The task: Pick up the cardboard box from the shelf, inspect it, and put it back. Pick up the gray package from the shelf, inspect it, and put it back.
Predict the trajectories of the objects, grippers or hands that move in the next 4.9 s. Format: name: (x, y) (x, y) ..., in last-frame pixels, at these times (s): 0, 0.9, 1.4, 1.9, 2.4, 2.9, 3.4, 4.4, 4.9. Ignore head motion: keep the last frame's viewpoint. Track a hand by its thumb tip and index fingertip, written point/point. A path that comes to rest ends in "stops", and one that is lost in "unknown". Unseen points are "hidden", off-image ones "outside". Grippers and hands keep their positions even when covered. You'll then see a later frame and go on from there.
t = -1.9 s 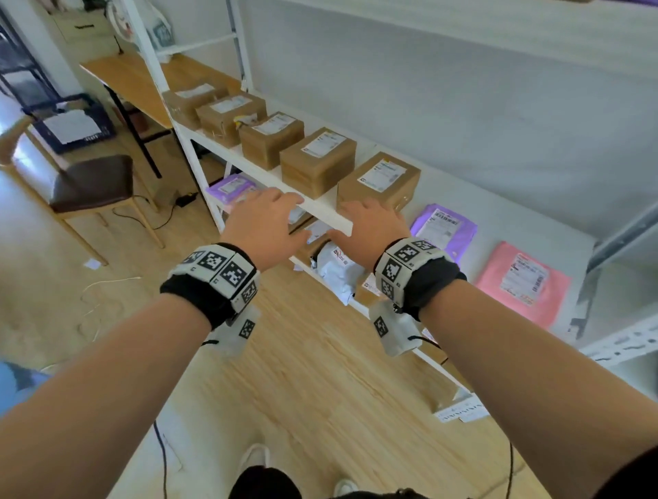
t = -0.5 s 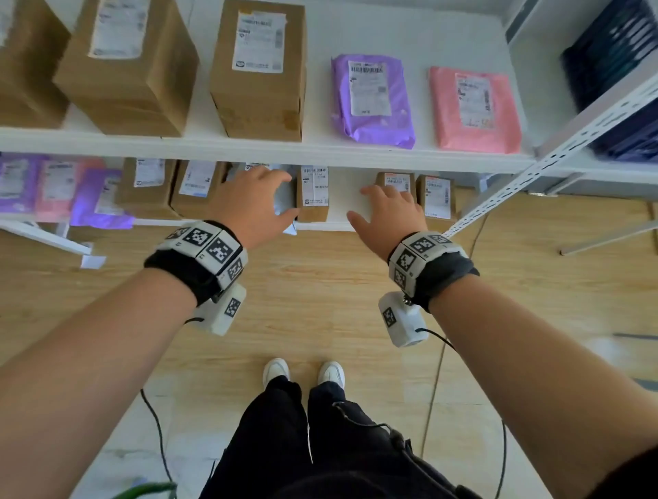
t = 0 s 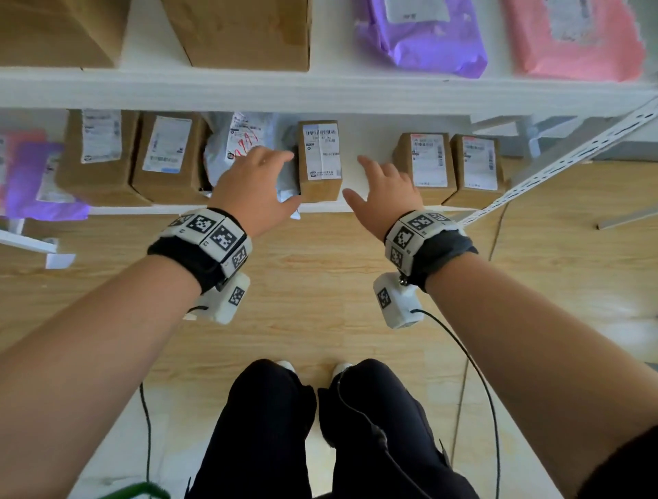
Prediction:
small narrow cardboard box: (320, 160) (321, 162) (322, 164) (327, 162) (327, 174) (326, 176) (330, 177) (348, 171) (349, 168)
left hand: (298, 196)/(286, 156) (313, 157)/(298, 136) (312, 164)/(303, 137) (310, 185)/(302, 154) (311, 195)/(302, 161) (312, 196)/(302, 166) (316, 196)/(307, 164) (341, 172)/(330, 145) (329, 170)/(313, 136)
right hand: (345, 187)/(362, 154) (340, 151)/(349, 140) (335, 165)/(340, 147) (343, 187)/(348, 158) (345, 195)/(350, 167) (343, 195)/(348, 165) (348, 195)/(353, 168) (365, 161)/(368, 145) (363, 152)/(373, 131)

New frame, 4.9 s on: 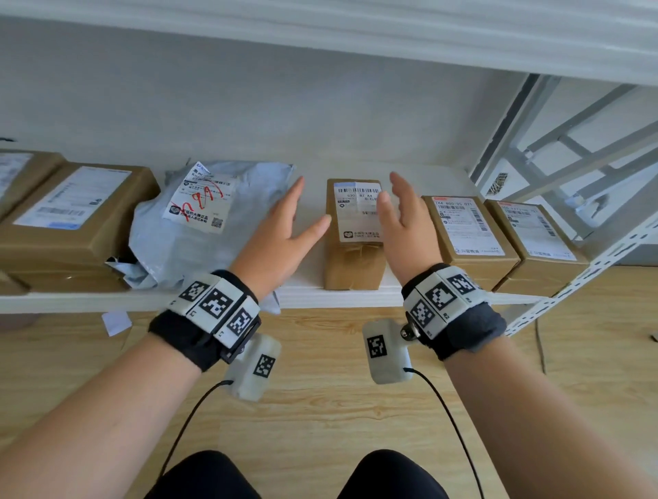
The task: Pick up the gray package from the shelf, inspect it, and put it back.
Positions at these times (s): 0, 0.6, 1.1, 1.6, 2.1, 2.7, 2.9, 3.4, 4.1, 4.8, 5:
gray plastic mailer package: (206, 226) (206, 226) (206, 226) (230, 243) (212, 229) (221, 219) (226, 218) (229, 224) (235, 206) (247, 234) (244, 239)
left hand: (328, 216)/(304, 174) (157, 185)/(125, 161) (173, 221)/(147, 191) (174, 228)/(185, 238) (161, 222)/(163, 222) (154, 218)/(140, 207) (152, 216)/(140, 204) (154, 213)/(143, 203) (166, 210)/(167, 174) (192, 223)/(180, 212) (197, 234)/(183, 216)
right hand: (381, 190)/(391, 170) (244, 197)/(261, 178) (259, 228)/(284, 214) (264, 260)/(273, 248) (254, 255)/(261, 228) (268, 232)/(269, 242) (271, 232)/(266, 228) (273, 231)/(273, 239) (286, 203)/(315, 192) (272, 254)/(285, 215) (268, 261)/(281, 226)

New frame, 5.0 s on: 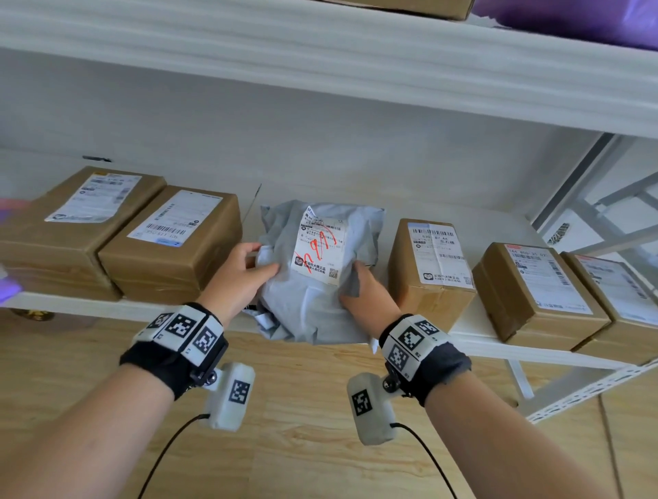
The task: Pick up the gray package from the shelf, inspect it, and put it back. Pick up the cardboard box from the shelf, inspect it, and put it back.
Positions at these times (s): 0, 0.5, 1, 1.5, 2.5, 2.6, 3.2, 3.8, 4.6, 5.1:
gray plastic mailer package: (317, 270) (330, 266) stops
medium cardboard box with blue-marked label: (171, 242) (171, 242) (171, 242) (171, 242) (161, 236) (168, 237) (161, 227) (143, 206) (122, 234) (112, 279)
left hand: (281, 261)/(267, 243) (261, 241)/(241, 209) (168, 246)/(139, 207) (133, 255)/(113, 218) (139, 236)/(143, 209) (144, 241)/(143, 217) (148, 246)/(135, 203) (99, 217)/(104, 174) (54, 213)/(68, 170) (58, 229)/(98, 192)
right hand: (339, 293)/(352, 259) (339, 262)/(356, 230) (267, 252)/(280, 205) (172, 263)/(205, 218) (184, 234)/(231, 224) (183, 236)/(226, 225) (180, 244)/(216, 225) (153, 251)/(217, 214) (195, 203)/(234, 185) (183, 252)/(208, 251)

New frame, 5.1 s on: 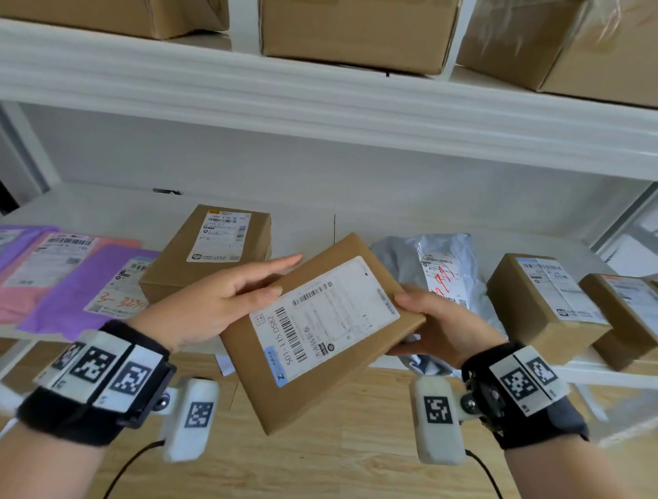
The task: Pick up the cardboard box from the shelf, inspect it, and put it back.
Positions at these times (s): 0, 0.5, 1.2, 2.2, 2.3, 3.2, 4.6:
medium cardboard box with blue-marked label: (321, 329) (328, 260) (317, 279) (318, 288) (317, 289) (328, 284) (328, 284)
left hand: (282, 286)/(304, 248) (310, 272)/(278, 241) (295, 283)/(273, 243) (287, 276)/(283, 257) (288, 273)/(284, 258) (155, 242)/(159, 222) (163, 237)/(164, 222)
right hand: (396, 305)/(369, 294) (331, 340)/(391, 277) (359, 320)/(355, 276) (354, 274)/(358, 259) (354, 271)/(359, 258) (287, 252)/(301, 214) (232, 265)/(270, 252)

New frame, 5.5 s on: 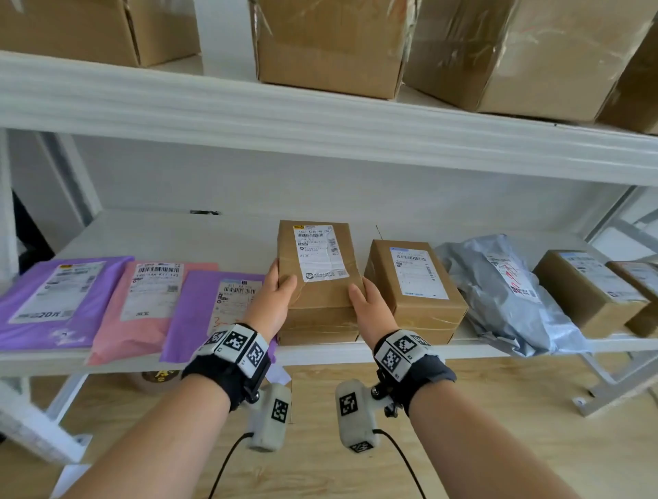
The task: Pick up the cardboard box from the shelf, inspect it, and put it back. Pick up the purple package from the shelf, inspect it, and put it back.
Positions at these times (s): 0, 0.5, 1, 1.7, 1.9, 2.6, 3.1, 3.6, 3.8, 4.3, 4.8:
large cardboard box with yellow-marked label: (319, 281) (334, 254) (332, 282) (336, 284) (335, 280) (330, 286) (326, 293) stops
left hand: (295, 272)/(288, 249) (302, 290)/(281, 233) (298, 322)/(277, 258) (316, 317)/(285, 255) (306, 304)/(281, 266) (308, 282)/(295, 252) (304, 290)/(291, 262) (305, 290)/(290, 267) (282, 288)/(272, 268) (179, 288)/(171, 261) (168, 296)/(156, 267)
right hand: (349, 283)/(353, 273) (365, 303)/(387, 249) (366, 339)/(390, 273) (371, 332)/(391, 274) (369, 324)/(392, 272) (365, 287)/(364, 262) (359, 294)/(359, 269) (356, 295)/(357, 270) (355, 295)/(358, 271) (301, 282)/(307, 240) (223, 339)/(226, 298)

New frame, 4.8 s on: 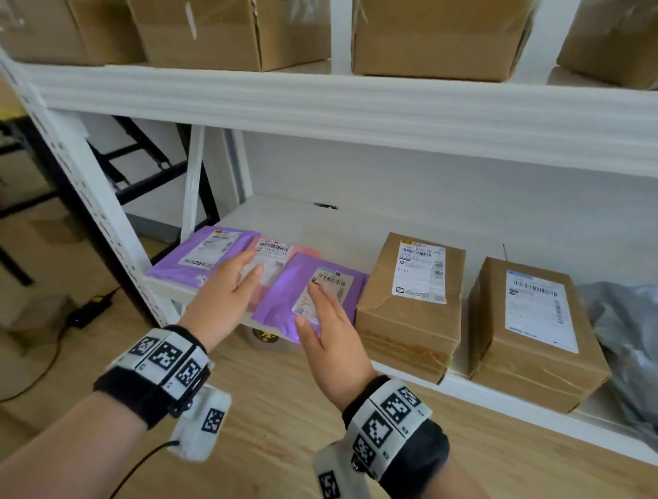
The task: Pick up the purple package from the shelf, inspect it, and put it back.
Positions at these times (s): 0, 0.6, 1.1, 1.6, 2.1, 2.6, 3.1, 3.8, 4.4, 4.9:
purple mailer with orange handwriting: (308, 294) (308, 294) (296, 295) (298, 296) (296, 295) (289, 276) (268, 248) (275, 255) (308, 288) (321, 299)
left hand: (263, 265)/(262, 241) (284, 293)/(285, 262) (283, 301)/(291, 280) (282, 303)/(288, 274) (284, 300)/(295, 272) (261, 286)/(266, 244) (236, 255)/(240, 234) (244, 258)/(237, 234) (283, 297)/(283, 261) (289, 317)/(308, 292)
right hand: (295, 314)/(309, 280) (304, 296)/(328, 275) (308, 299)/(333, 293) (313, 302)/(338, 291) (307, 298)/(332, 290) (330, 299)/(347, 289) (327, 284)/(318, 261) (328, 288)/(333, 262) (319, 313)/(326, 290) (327, 330)/(337, 310)

